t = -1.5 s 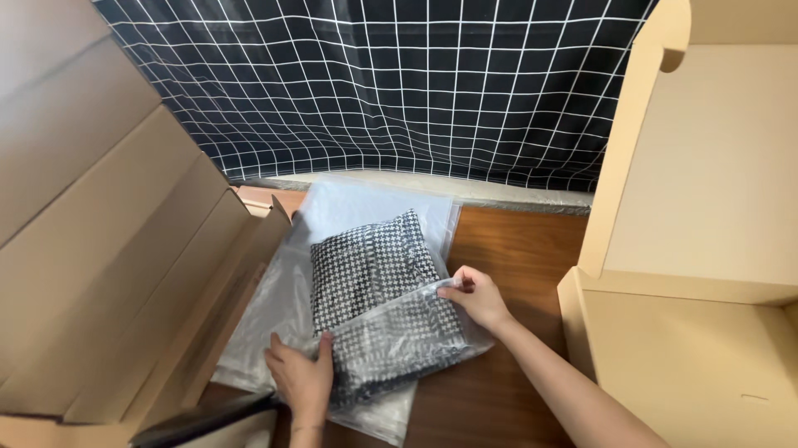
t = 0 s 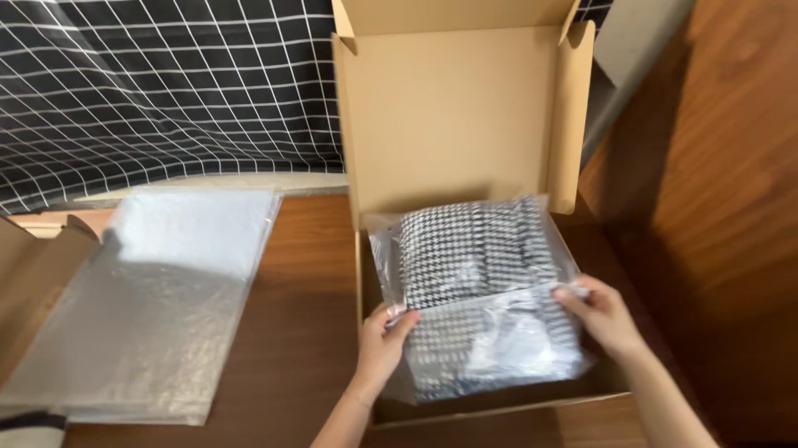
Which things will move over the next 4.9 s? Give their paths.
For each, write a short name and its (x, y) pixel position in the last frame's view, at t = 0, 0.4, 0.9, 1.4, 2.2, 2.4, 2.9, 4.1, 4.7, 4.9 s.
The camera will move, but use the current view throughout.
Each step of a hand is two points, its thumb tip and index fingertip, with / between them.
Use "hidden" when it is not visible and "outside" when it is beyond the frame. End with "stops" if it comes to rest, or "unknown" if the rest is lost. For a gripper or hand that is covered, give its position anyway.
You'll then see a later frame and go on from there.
brown cardboard mailer box: (468, 230) (468, 230) (471, 225) (486, 264) (494, 331) (490, 337) (478, 333) (482, 281) (481, 270) (485, 285)
left hand: (416, 312)/(417, 313) (420, 318)/(388, 287) (366, 319)/(368, 302) (349, 299)/(342, 273) (359, 378)/(396, 373) (353, 400)/(364, 386) (365, 417)/(358, 380) (294, 275)/(306, 218) (273, 242)/(321, 221) (276, 259)/(323, 257)
right hand: (557, 295)/(564, 301) (544, 284)/(559, 243) (572, 184)/(592, 206) (595, 246)/(598, 258) (647, 345)/(644, 357) (638, 359)/(644, 374) (608, 377)/(625, 380) (693, 206)/(662, 189) (701, 194)/(644, 178) (743, 202)/(649, 178)

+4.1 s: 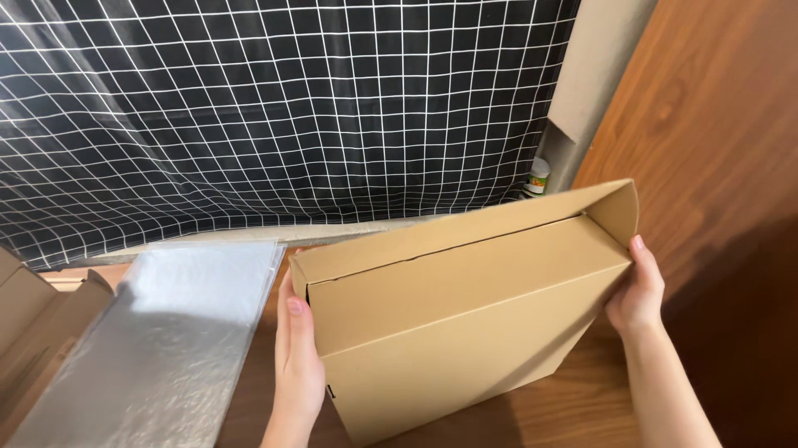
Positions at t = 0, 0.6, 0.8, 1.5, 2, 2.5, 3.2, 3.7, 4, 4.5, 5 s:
brown cardboard mailer box: (461, 311) (460, 300) (463, 314) (491, 392) outside outside outside outside outside outside outside
left hand: (293, 299)/(305, 257) (277, 276)/(317, 259) (278, 291)/(319, 289) (289, 421)/(280, 340) (305, 440)/(331, 419) outside outside outside outside outside outside
right hand: (637, 239)/(612, 226) (640, 228)/(596, 217) (668, 232)/(598, 217) (725, 379)/(695, 299) outside outside outside outside outside outside outside

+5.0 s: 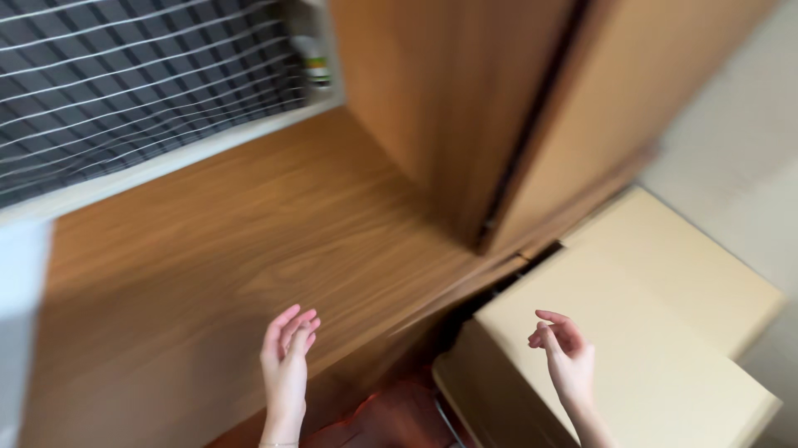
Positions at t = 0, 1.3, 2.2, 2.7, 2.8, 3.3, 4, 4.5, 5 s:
left hand: (303, 323)/(299, 308) outside unknown
right hand: (544, 326)/(534, 317) outside unknown

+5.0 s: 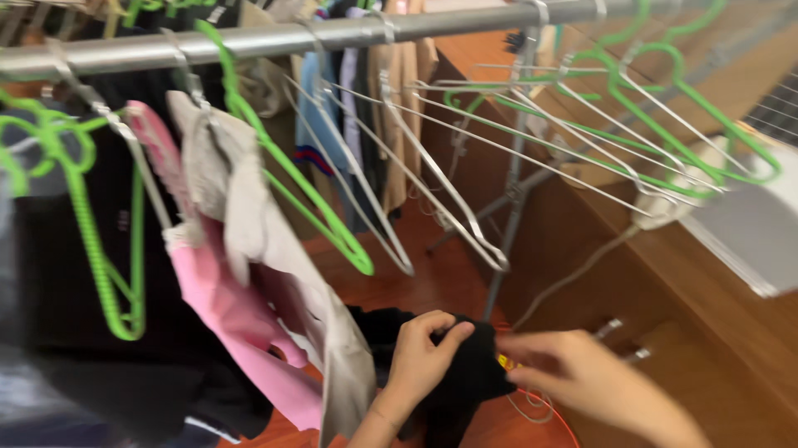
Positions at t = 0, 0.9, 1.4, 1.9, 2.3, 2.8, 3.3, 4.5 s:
black pants with gold buttons: (455, 380) outside outside outside (673, 425) outside outside (723, 370)
left hand: (469, 324)/(444, 346) (589, 441)/(555, 434) outside outside/(792, 433) (746, 389)/(676, 331) (678, 360)/(680, 348) outside outside
right hand: (505, 377)/(480, 349) outside outside outside outside/(766, 420) outside outside outside

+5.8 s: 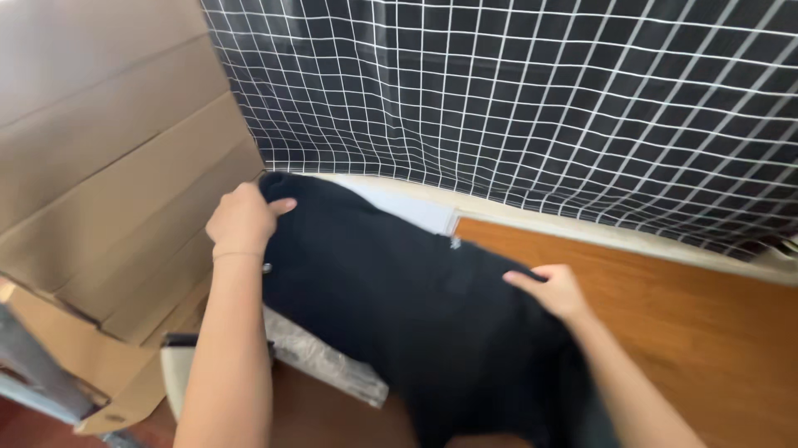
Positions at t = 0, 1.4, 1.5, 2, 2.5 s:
black pants with gold buttons: (418, 311) (429, 363) (430, 364) (460, 365) (483, 353)
left hand: (293, 202)/(259, 199) (411, 310)/(385, 276) (411, 310)/(385, 277) (408, 308)/(379, 277) (425, 300)/(396, 270)
right hand: (507, 279)/(521, 292) outside outside (717, 391)/(738, 363) outside/(788, 439)

